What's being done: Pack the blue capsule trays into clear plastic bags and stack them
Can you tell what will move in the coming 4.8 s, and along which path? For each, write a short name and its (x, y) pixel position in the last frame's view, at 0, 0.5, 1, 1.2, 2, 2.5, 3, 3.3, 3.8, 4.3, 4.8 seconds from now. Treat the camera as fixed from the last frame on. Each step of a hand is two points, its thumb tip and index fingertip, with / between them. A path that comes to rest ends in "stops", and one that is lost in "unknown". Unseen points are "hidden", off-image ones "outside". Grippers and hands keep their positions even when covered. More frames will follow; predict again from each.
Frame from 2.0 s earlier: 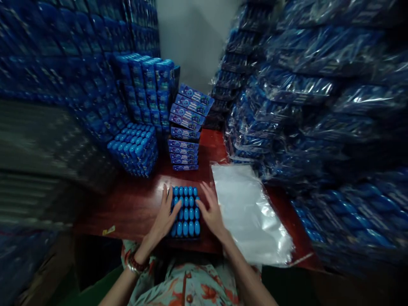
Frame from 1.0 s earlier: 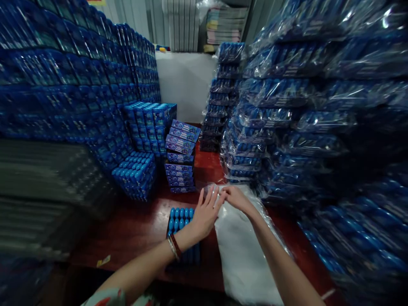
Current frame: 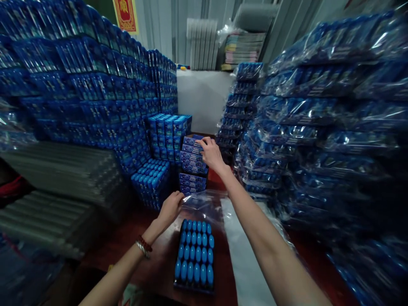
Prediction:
blue capsule tray: (196, 254) (196, 254) (196, 254) (196, 254) (196, 254) (196, 254) (196, 254) (196, 254) (196, 254) (196, 254) (194, 292)
clear plastic bag: (204, 208) (191, 209) (195, 207) (194, 204) (190, 204) (191, 203) (196, 205) (194, 212) (194, 211) (195, 200) (196, 228)
left hand: (182, 200)/(186, 204) (182, 197)/(184, 204) (186, 198)/(181, 202) (186, 194)/(184, 201) (176, 180)/(174, 191) (198, 201)/(203, 190) (192, 199)/(183, 208) (192, 205)/(195, 207) (179, 209)/(182, 213) (172, 199)/(175, 205) (179, 245)/(184, 244)
right hand: (203, 150)/(196, 142) (199, 198)/(194, 199) (201, 199)/(205, 200) (203, 194)/(204, 201) (211, 178)/(211, 184) (201, 185)/(202, 192) (211, 190)/(213, 189) (202, 200)/(195, 197) (212, 210)/(209, 210) (221, 207)/(217, 207) (214, 245)/(210, 246)

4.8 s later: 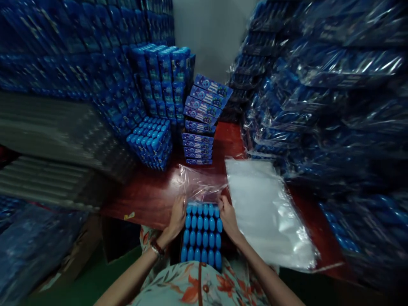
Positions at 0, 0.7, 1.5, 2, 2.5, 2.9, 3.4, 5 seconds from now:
blue capsule tray: (202, 235) (203, 233) (202, 230) (202, 229) (201, 230) (203, 204) (201, 188) (195, 188)
clear plastic bag: (202, 187) (201, 186) (201, 183) (203, 208) (203, 219) (205, 208) (200, 177) (194, 178)
left hand: (186, 200)/(190, 200) (185, 201)/(184, 197) (184, 194)/(182, 198) (173, 236)/(178, 234) (170, 254)/(175, 246) (173, 212)/(177, 213) (176, 152)/(180, 153) (165, 145)/(170, 151)
right hand: (219, 200)/(215, 200) (222, 203)/(220, 206) (219, 199)/(219, 203) (234, 240)/(222, 232) (227, 265)/(220, 253) (244, 212)/(231, 211) (232, 150)/(234, 153) unknown

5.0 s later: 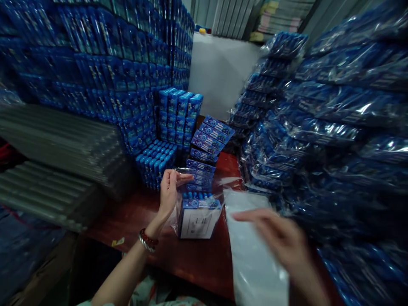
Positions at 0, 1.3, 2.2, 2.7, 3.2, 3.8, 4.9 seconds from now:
blue capsule tray: (200, 216) (202, 217) (198, 223) (192, 220) (187, 238) (237, 181) (232, 167)
clear plastic bag: (200, 206) (203, 214) (198, 221) (192, 222) (187, 235) (238, 181) (232, 167)
left hand: (176, 171)/(179, 176) (183, 234)/(192, 241) (176, 202)/(173, 196) (177, 189)/(181, 203) (171, 237)/(175, 227) (233, 179)/(229, 172) (231, 174)/(233, 163)

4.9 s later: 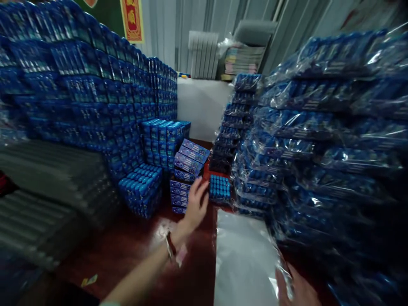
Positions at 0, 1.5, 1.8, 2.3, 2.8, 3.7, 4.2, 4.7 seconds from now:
blue capsule tray: (141, 182) (139, 182) (134, 195) (159, 255) (160, 261) (176, 273) (173, 277) (170, 277)
shallow cardboard box: hidden (123, 271) (123, 271) (123, 271) (148, 288) outside outside outside
shallow cardboard box: hidden (219, 173) (215, 214) stops
clear plastic bag: hidden hidden hidden (250, 289) (250, 289) (250, 289) (251, 287) (247, 300)
left hand: (206, 193)/(208, 182) (147, 193)/(115, 179) (145, 208)/(108, 196) (167, 285)/(130, 261) (155, 300)/(144, 264) (180, 259)/(172, 233) (191, 258)/(193, 234) (220, 263)/(230, 243)

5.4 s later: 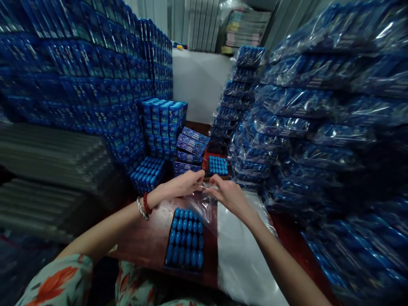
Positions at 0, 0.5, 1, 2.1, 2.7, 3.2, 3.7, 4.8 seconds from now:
blue capsule tray: (186, 240) (186, 240) (186, 240) (187, 264) (190, 260) (189, 257) (188, 262) (186, 195)
shallow cardboard box: (184, 269) (184, 269) (184, 269) hidden hidden hidden hidden (184, 204)
clear plastic bag: (201, 202) (195, 186) (187, 178) (189, 210) (190, 217) (190, 234) (189, 250) (188, 186)
left hand: (201, 185)/(202, 184) (186, 171)/(175, 183) (169, 167)/(173, 171) (173, 221)/(174, 227) (171, 229)/(171, 224) (157, 263)/(166, 262) (150, 304)/(158, 294) (167, 163)/(174, 168)
right hand: (207, 187)/(209, 186) (200, 180)/(203, 183) (202, 167)/(203, 172) (206, 218)/(204, 225) (211, 237)/(211, 231) (219, 264)/(207, 255) outside/(211, 287) (213, 157)/(214, 160)

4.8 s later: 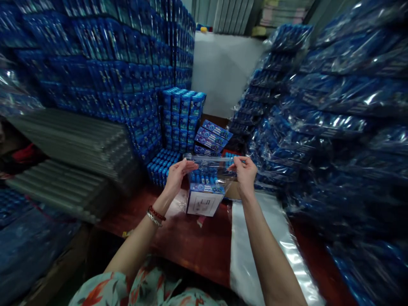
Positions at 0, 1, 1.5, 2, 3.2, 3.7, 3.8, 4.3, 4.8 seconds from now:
blue capsule tray: (205, 192) (202, 191) (200, 194) (204, 192) (199, 203) (179, 240) (182, 236) (199, 233) (250, 172)
shallow cardboard box: (204, 202) (197, 200) (201, 201) (214, 202) (202, 210) (178, 261) (182, 260) (202, 258) (254, 189)
clear plastic bag: (207, 183) (202, 183) (204, 189) (208, 190) (199, 203) (178, 242) (182, 237) (199, 232) (251, 171)
left hand: (188, 157)/(194, 163) (181, 158)/(189, 163) (190, 168)/(197, 175) (203, 214)/(210, 217) unknown
right hand: (237, 154)/(237, 158) (341, 141)/(331, 141) (209, 196)/(199, 180) (234, 177)/(235, 172) (219, 204)/(209, 196) (190, 263)/(178, 243) (192, 260)/(182, 240) (209, 243)/(213, 228) (251, 183)/(272, 166)

